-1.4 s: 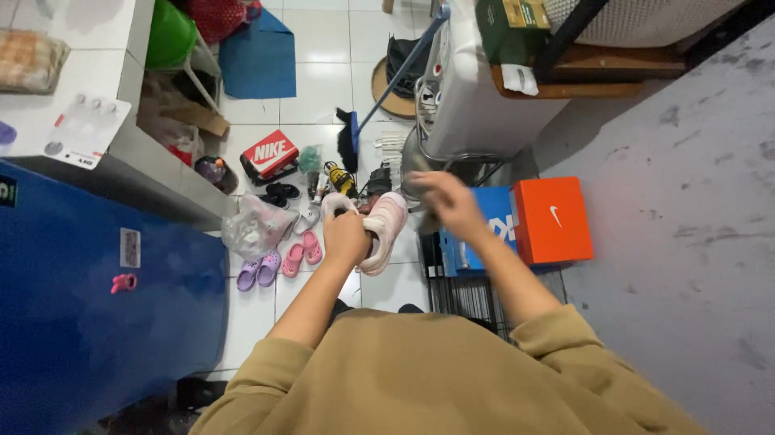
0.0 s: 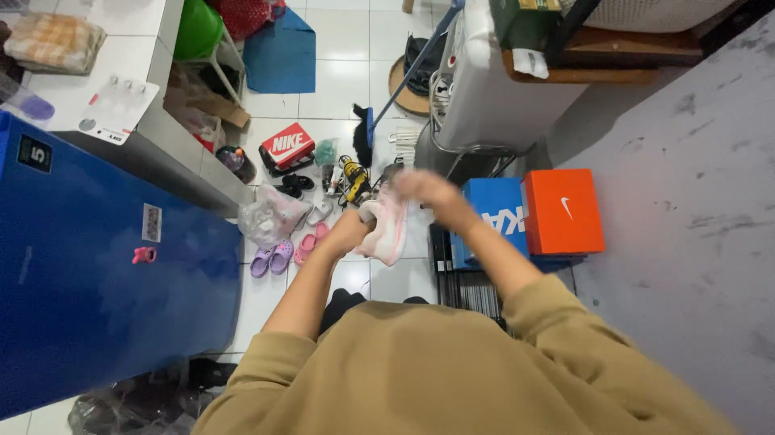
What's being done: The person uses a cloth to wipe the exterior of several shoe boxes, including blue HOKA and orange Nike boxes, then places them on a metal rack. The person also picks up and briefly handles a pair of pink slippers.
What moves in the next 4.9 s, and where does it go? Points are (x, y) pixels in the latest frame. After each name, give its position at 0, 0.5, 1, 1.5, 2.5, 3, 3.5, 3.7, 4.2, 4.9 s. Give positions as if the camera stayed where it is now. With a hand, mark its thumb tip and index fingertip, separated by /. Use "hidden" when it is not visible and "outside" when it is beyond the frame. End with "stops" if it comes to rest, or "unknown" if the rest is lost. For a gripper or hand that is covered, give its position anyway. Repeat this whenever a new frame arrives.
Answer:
pair of small pink shoes: (384, 227) (357, 175) (353, 153) (349, 157) (307, 139) (295, 116) (327, 131) (353, 137) (467, 168) (521, 187)
grey-brown wiping cloth: (394, 180) (395, 197) (380, 171) (390, 138) (324, 107) (320, 103) (376, 151) (434, 240) hidden hidden
left hand: (374, 228)/(373, 227) (363, 206)/(361, 199) (340, 182)/(344, 173) (328, 176)/(335, 169) (288, 143)/(294, 138) (288, 116)/(293, 115) (317, 127)/(322, 127) (344, 137)/(348, 138) (456, 174)/(455, 162) (516, 208)/(526, 193)
right hand: (420, 192)/(404, 191) (416, 208)/(394, 195) (402, 186)/(387, 171) (404, 149)/(389, 135) (346, 120)/(327, 103) (339, 126)/(326, 102) (384, 167)/(379, 156) (447, 219)/(449, 223) (527, 233)/(554, 226) (556, 225)/(568, 208)

